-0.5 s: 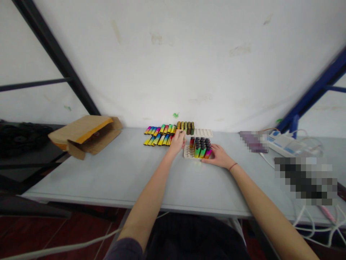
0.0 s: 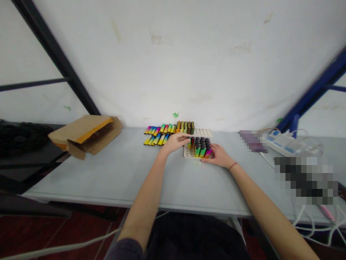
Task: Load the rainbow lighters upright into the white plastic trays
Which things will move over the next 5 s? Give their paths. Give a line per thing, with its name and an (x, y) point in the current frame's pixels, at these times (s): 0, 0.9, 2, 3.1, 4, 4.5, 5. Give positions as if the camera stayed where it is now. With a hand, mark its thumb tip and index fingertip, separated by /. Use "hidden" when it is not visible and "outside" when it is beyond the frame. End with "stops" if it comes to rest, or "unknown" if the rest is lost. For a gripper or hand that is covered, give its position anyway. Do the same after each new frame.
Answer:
red-yellow rainbow lighter: hidden (182, 142) (181, 140) (181, 134) (177, 136) (177, 136) (182, 134)
left hand: (190, 140)/(191, 138) (181, 135)/(185, 134) (183, 142)/(181, 143) (183, 131)/(184, 133) (172, 131)/(176, 137) (172, 131)/(176, 137) (188, 132)/(188, 131)

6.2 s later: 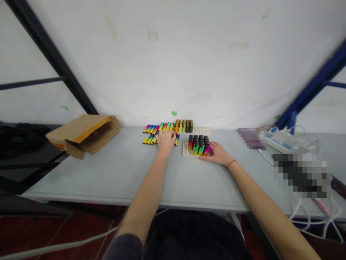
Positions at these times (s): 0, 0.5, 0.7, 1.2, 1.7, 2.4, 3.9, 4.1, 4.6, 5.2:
blue-yellow rainbow lighter: (177, 139) (179, 137) (179, 137) (181, 133) (181, 130) (177, 136) (180, 137) (182, 139) (189, 144) (190, 146)
left hand: (176, 134)/(176, 136) (180, 140)/(178, 140) (182, 140)/(178, 139) (178, 133)/(181, 137) (181, 128)/(182, 132) (172, 126)/(178, 133) (185, 129)/(183, 134) (187, 137)/(187, 138) (192, 147)/(192, 142) (192, 145)/(191, 143)

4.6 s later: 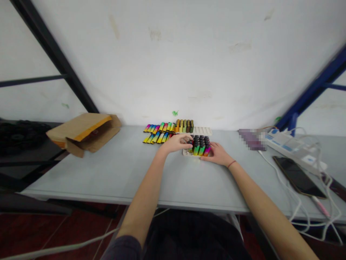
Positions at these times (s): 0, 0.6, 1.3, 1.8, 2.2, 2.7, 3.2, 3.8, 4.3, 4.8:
crimson-yellow rainbow lighter: hidden hidden (178, 139) (180, 138) (182, 140) (176, 132) (180, 137) (179, 137) (178, 137) (178, 133)
left hand: (193, 147)/(192, 142) (192, 145)/(192, 143) (178, 131)/(179, 133) (182, 140)/(180, 140) (183, 141)/(181, 139) (177, 130)/(178, 131) (176, 128)/(181, 137) (175, 132)/(178, 138) (175, 132)/(178, 138) (183, 130)/(181, 128)

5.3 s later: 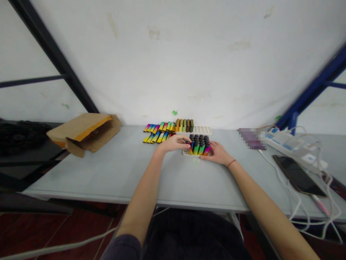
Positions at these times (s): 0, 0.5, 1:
left hand: (191, 148)/(191, 144) (193, 150)/(191, 142) (189, 139)/(189, 141)

